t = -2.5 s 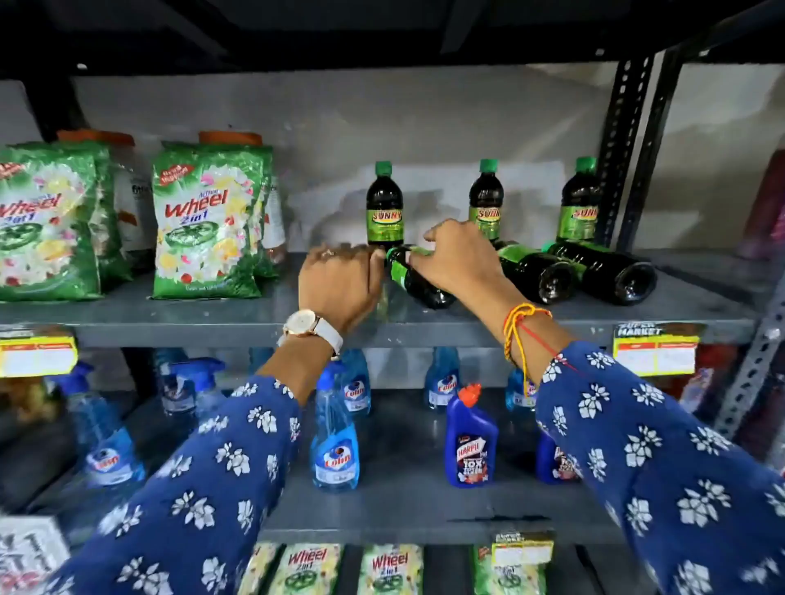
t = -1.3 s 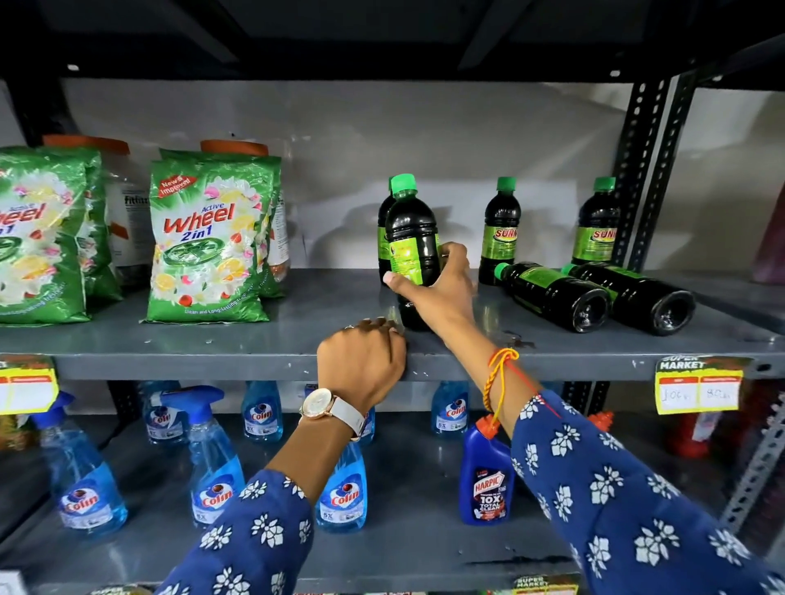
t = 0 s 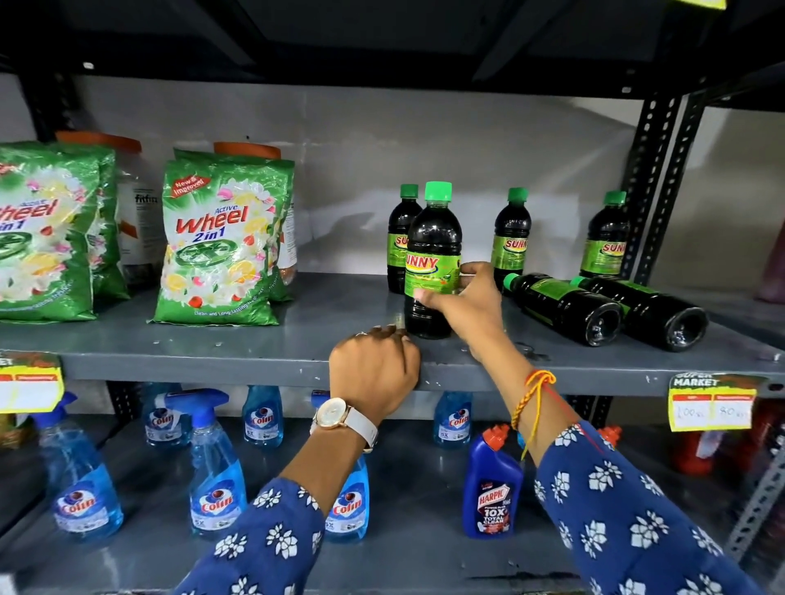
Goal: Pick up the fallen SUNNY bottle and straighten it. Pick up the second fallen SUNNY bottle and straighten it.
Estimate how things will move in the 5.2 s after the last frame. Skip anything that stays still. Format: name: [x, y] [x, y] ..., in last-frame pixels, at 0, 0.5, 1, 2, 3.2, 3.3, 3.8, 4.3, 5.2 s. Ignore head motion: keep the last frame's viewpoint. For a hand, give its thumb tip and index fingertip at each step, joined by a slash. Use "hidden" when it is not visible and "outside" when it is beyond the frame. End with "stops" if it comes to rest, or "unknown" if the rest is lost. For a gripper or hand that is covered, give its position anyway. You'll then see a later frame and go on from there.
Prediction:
dark SUNNY bottle with green cap: [564, 308] [564, 308] [564, 308] [564, 308] [557, 292] [554, 280] [556, 266] stops
left hand: [400, 340]/[395, 362] [451, 360]/[396, 340] [448, 390]/[390, 337] [444, 384]/[378, 316] [585, 385]/[504, 341] [587, 384]/[504, 341] [584, 384]/[500, 338] [586, 384]/[503, 340] [585, 384]/[503, 344]
right hand: [417, 294]/[455, 272] [411, 309]/[446, 281] [412, 319]/[437, 288] [424, 328]/[458, 295] [541, 300]/[552, 276] [535, 282]/[553, 259] [538, 288]/[570, 258] [529, 290]/[574, 268] [550, 304]/[553, 272]

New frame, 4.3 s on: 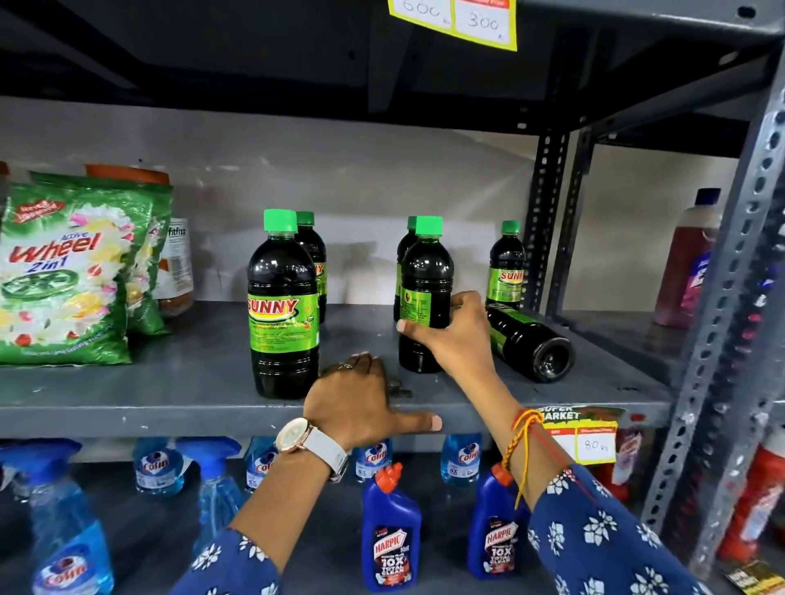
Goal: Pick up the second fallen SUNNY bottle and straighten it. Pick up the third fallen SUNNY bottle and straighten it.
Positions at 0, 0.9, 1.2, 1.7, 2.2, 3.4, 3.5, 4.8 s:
dark SUNNY bottle with green cap: [424, 297] [429, 298] [429, 298] [437, 306] stops
dark SUNNY bottle with green cap: [526, 341] [526, 341] [526, 341] [526, 341] [526, 341] [517, 343] [519, 332] [554, 301]
left hand: [441, 423]/[380, 374] [440, 423]/[378, 379] [443, 424]/[381, 377] [443, 422]/[379, 377] [444, 422]/[378, 375] [577, 432]/[495, 358] [573, 429]/[495, 351] [570, 428]/[493, 364]
right hand: [399, 321]/[449, 299] [420, 337]/[427, 303] [399, 351]/[431, 316] [415, 368]/[428, 331] [423, 374]/[433, 324] [491, 337]/[513, 325] [497, 327]/[518, 318] [506, 328]/[577, 299]

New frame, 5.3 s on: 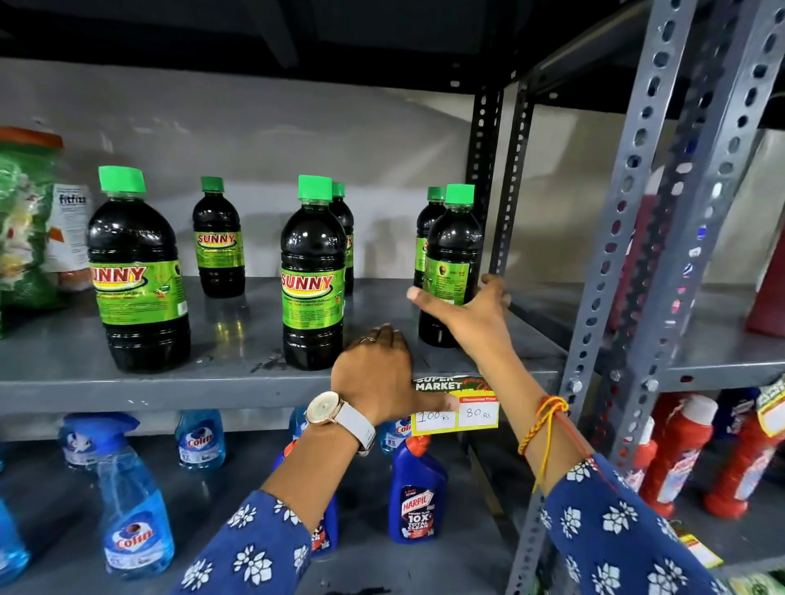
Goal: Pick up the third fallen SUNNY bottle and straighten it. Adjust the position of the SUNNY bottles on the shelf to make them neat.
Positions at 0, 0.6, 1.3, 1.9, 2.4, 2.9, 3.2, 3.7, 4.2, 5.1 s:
dark SUNNY bottle with green cap: [137, 275] [137, 275] [137, 275] [137, 275] [137, 275] [137, 275] [150, 265] [153, 271] [153, 269] [95, 274]
dark SUNNY bottle with green cap: [450, 267] [447, 268] [450, 269] [466, 279] stops
left hand: [456, 399]/[393, 332] [456, 399]/[394, 335] [457, 401]/[395, 334] [458, 403]/[395, 340] [457, 402]/[397, 348] [151, 305]/[63, 276] [191, 340]/[133, 309] [200, 341]/[125, 336] [205, 340]/[120, 335] [185, 328]/[46, 279]
right hand: [409, 294]/[476, 278] [412, 305]/[462, 281] [424, 321]/[449, 291] [440, 339]/[459, 306] [442, 342]/[463, 314] [278, 337]/[364, 279] [266, 335]/[345, 297] [282, 340]/[319, 315] [285, 342]/[319, 315] [331, 336]/[414, 285]

